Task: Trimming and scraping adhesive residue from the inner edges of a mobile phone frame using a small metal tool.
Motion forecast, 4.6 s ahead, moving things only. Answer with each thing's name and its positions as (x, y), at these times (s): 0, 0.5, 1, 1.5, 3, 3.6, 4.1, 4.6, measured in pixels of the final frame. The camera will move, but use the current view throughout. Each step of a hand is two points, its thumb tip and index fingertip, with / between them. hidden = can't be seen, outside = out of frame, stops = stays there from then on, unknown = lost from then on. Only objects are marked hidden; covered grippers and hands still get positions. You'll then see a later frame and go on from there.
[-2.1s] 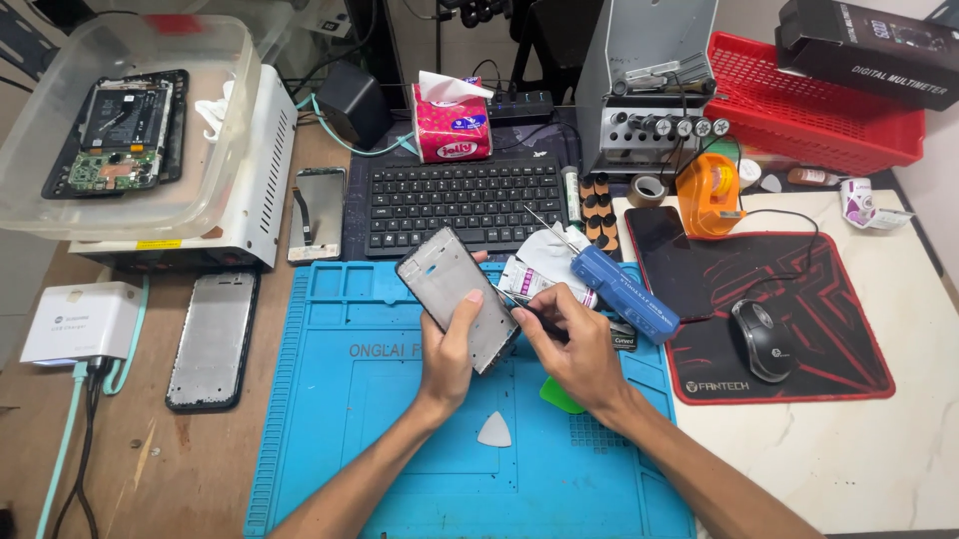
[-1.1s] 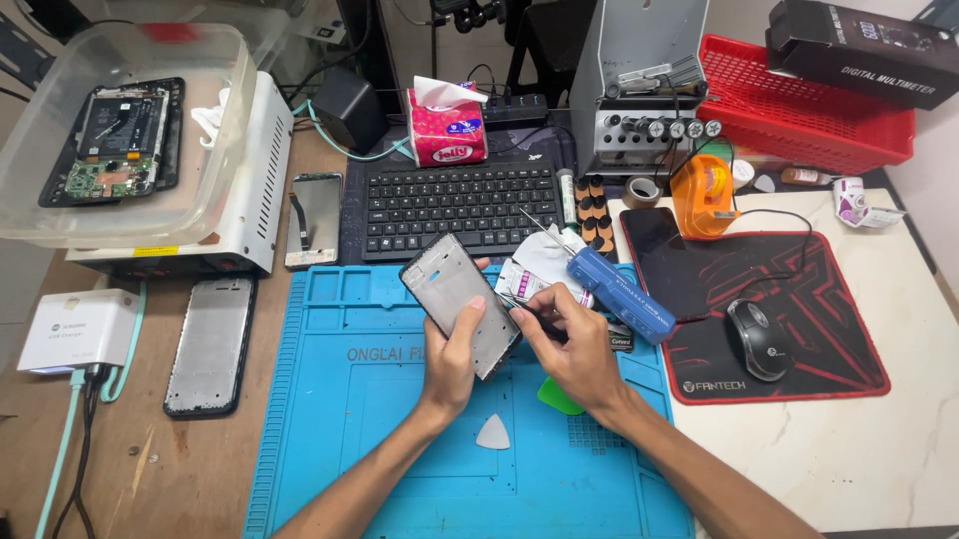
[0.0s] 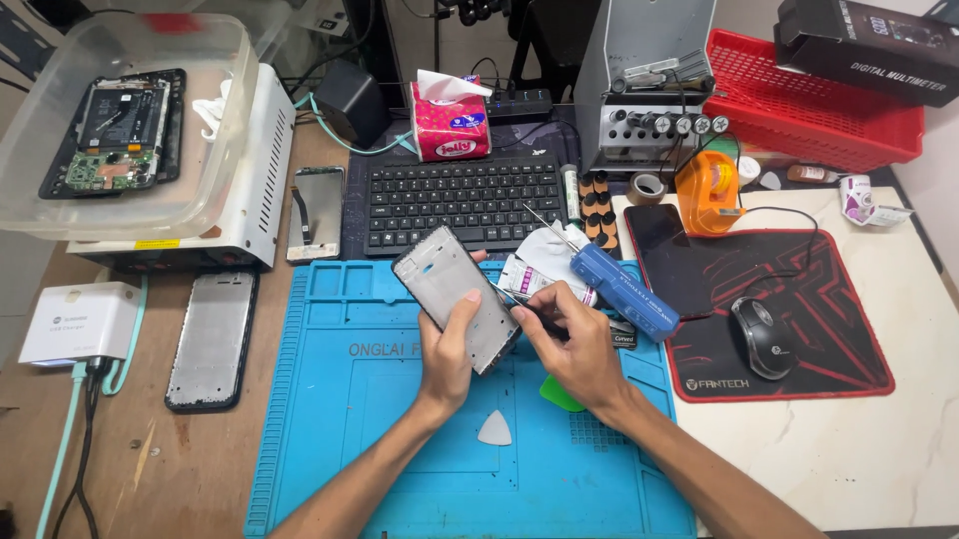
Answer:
left hand: (486, 277)/(483, 275) (491, 285)/(489, 284) (504, 281)/(499, 279) (501, 280)/(495, 291) (487, 284)/(488, 281) (498, 288)/(496, 289) (491, 284)/(489, 286) (504, 287)/(502, 294)

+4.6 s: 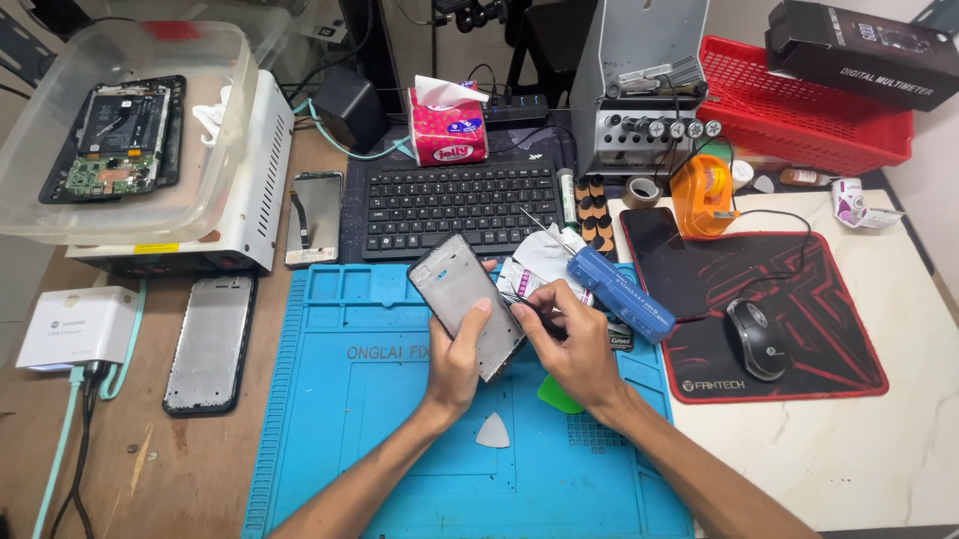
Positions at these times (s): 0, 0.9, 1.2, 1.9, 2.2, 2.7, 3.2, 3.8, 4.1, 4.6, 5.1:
left hand: (501, 285)/(500, 292) (499, 289)/(500, 290) (503, 287)/(501, 299) (495, 286)/(493, 305) (492, 285)/(494, 296) (494, 290)/(500, 293) (486, 286)/(491, 291) (488, 282)/(488, 298) (496, 286)/(493, 308) (479, 285)/(485, 294) (494, 287)/(494, 302)

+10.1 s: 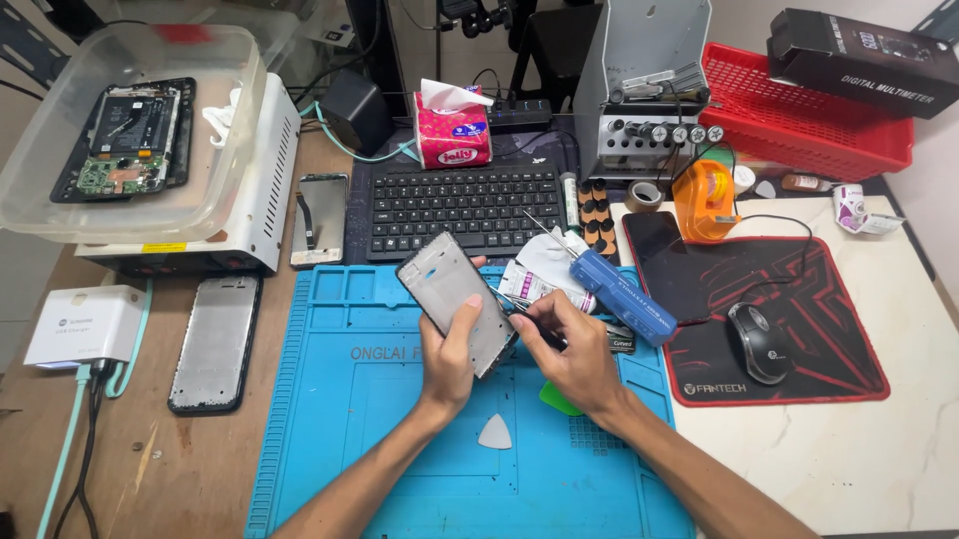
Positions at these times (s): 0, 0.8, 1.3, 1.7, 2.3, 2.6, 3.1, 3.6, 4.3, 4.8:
gray phone frame with black rim: (457, 302) (469, 310) (466, 308) (471, 311) (468, 311) (462, 308) (473, 316) (476, 314) (472, 315) (464, 309)
left hand: (490, 286)/(487, 307) (505, 291)/(504, 302) (498, 292)/(501, 300) (506, 295)/(509, 308) (503, 294)/(505, 310) (492, 292)/(496, 303) (505, 301)/(510, 314) (511, 300)/(517, 310) (495, 299)/(506, 294) (496, 296)/(502, 310)

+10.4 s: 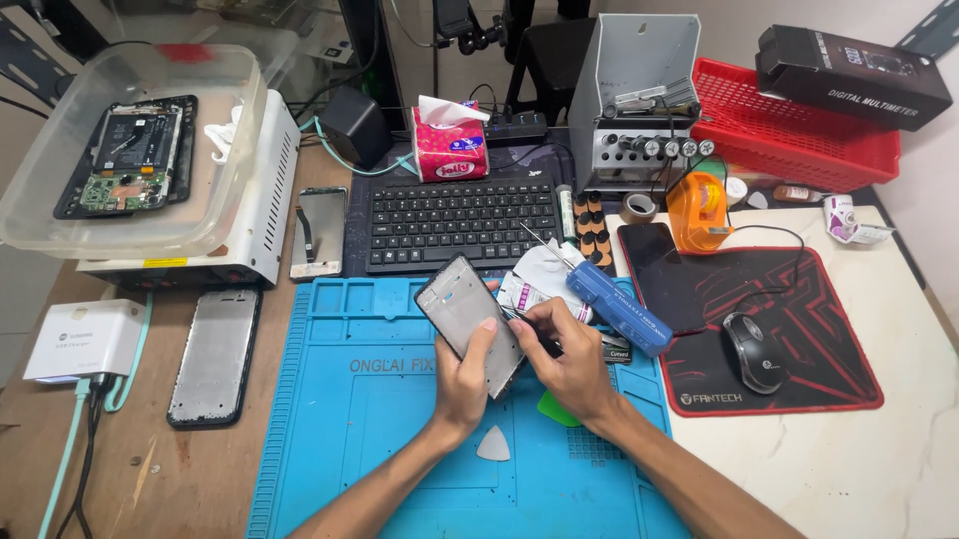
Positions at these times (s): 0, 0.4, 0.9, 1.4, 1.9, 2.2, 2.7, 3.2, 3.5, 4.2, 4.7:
left hand: (503, 308)/(508, 322) (496, 306)/(501, 321) (494, 307)/(501, 315) (492, 303)/(495, 324) (490, 300)/(491, 325) (498, 304)/(499, 322) (490, 306)/(495, 309) (500, 307)/(506, 308) (503, 309)/(509, 305) (498, 303)/(485, 317) (498, 303)/(483, 322)

